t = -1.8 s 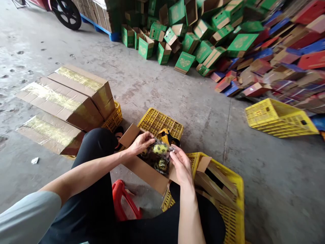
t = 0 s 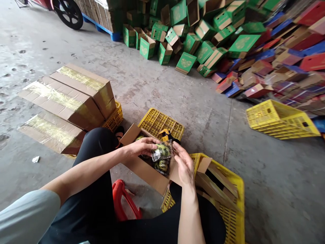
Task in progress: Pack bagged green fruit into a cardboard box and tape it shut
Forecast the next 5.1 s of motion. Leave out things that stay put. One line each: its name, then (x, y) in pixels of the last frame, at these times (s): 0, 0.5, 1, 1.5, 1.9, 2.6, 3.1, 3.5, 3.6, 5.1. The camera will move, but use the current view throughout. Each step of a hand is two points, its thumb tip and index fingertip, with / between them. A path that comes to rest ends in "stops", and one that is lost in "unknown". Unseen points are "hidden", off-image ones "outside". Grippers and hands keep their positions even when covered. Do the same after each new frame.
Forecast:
bagged green fruit: (162, 151) (162, 149) (160, 152) (162, 150) (162, 150) (145, 147) (145, 146) hidden hidden hidden
bagged green fruit: (162, 165) (162, 165) (162, 165) (162, 165) (162, 165) (161, 162) (163, 157) (161, 157) (161, 156) (164, 148)
left hand: (159, 147)/(159, 143) (159, 153)/(161, 144) (159, 143)/(160, 145) (160, 156)/(164, 136) (160, 155)/(164, 143) (143, 142)/(149, 139) (146, 149)/(142, 142) (160, 150)/(160, 145) (161, 151)/(161, 147) (157, 140)/(160, 139)
right hand: (174, 153)/(174, 142) (171, 153)/(171, 152) (172, 156)/(169, 154) (170, 153)/(171, 146) (170, 154)/(170, 148) (162, 165)/(163, 160) (164, 161)/(163, 152) (163, 161)/(163, 148) (163, 161)/(163, 148) (174, 152)/(173, 154)

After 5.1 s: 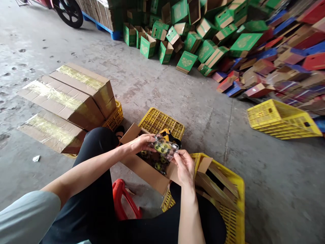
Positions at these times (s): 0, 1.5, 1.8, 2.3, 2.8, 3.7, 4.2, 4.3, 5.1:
left hand: (157, 140)/(161, 139) (159, 151)/(163, 143) (160, 156)/(164, 143) (162, 155)/(164, 147) (161, 152)/(165, 145) (159, 142)/(165, 147) (160, 153)/(166, 146) (160, 156)/(166, 146) (158, 152)/(158, 143)
right hand: (175, 153)/(174, 154) (179, 150)/(177, 142) (171, 153)/(170, 148) (173, 153)/(173, 149) (173, 152)/(172, 149) (173, 155)/(170, 151) (179, 151)/(176, 142) (178, 150)/(176, 141) (174, 151)/(168, 150)

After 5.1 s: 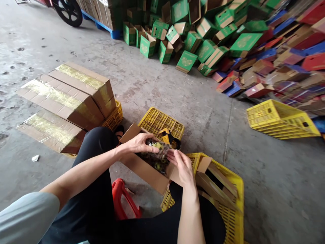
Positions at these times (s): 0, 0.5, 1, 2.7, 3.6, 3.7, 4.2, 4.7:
bagged green fruit: (159, 148) (145, 143) (145, 145) (141, 144) stops
bagged green fruit: hidden (162, 157) (164, 154) (158, 170) (157, 169) (158, 168) (155, 168) (153, 163)
left hand: (158, 152)/(158, 142) (147, 137)/(147, 133) (148, 135)/(150, 133) (152, 175)/(152, 168) (153, 174)/(159, 160) (153, 171)/(158, 159) (151, 163)/(151, 167) (149, 157)/(153, 149)
right hand: (174, 151)/(168, 150) (162, 158)/(163, 154) (166, 152)/(163, 150) (172, 171)/(167, 166) (168, 172)/(163, 167) (166, 172)/(162, 166) (167, 171)/(161, 174) (159, 174)/(163, 162)

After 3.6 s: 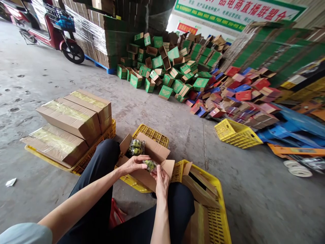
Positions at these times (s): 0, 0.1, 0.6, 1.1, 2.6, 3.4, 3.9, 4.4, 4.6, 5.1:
left hand: (147, 167)/(151, 159) (147, 164)/(149, 157) (145, 158)/(145, 164) (143, 155)/(145, 153) (144, 161)/(147, 155) (143, 159)/(146, 154) (144, 160)/(146, 158) (144, 157)/(143, 159) (146, 160)/(145, 165) (145, 157)/(143, 165)
right hand: (158, 165)/(153, 166) (156, 165)/(153, 164) (157, 164)/(153, 170) (151, 167)/(153, 160) (146, 162)/(148, 163) (151, 166)/(151, 164) (156, 169)/(157, 164) (154, 167)/(152, 166) (156, 166)/(155, 166) (159, 164)/(159, 160)

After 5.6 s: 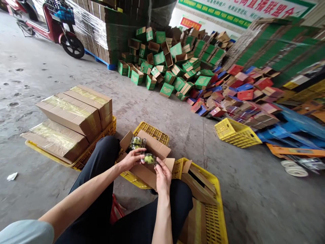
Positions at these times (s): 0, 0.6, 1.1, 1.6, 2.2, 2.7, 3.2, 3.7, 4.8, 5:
bagged green fruit: (149, 159) (151, 161) (148, 166) (148, 163) (150, 162) stops
left hand: (145, 156)/(146, 151) (144, 154)/(149, 156) (147, 159)/(145, 165) (146, 158)/(147, 153) (146, 161)/(147, 157) (146, 157)/(149, 159) (147, 162)/(148, 163) (147, 159)/(145, 162) (147, 164)/(149, 161) (147, 161)/(147, 160)
right hand: (157, 163)/(157, 158) (158, 162)/(157, 161) (158, 161)/(155, 161) (155, 163)/(155, 159) (161, 162)/(156, 158) (158, 162)/(156, 162) (158, 162)/(155, 163) (157, 162)/(151, 163) (155, 163)/(152, 167) (160, 161)/(152, 166)

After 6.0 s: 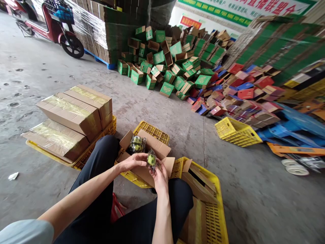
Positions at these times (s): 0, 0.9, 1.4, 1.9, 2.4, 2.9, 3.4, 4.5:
bagged green fruit: (152, 159) (160, 160) hidden hidden hidden hidden hidden hidden
bagged green fruit: hidden hidden hidden hidden (151, 154) (149, 160) (150, 160) (140, 151)
left hand: (147, 164)/(152, 157) (146, 156)/(147, 153) (145, 154)/(146, 152) (145, 156)/(147, 153) (145, 160)/(148, 149) (147, 157)/(150, 158) (146, 157)/(146, 160) (142, 151)/(143, 148)
right hand: (155, 163)/(156, 159) (158, 162)/(158, 156) (149, 163)/(152, 167) unknown

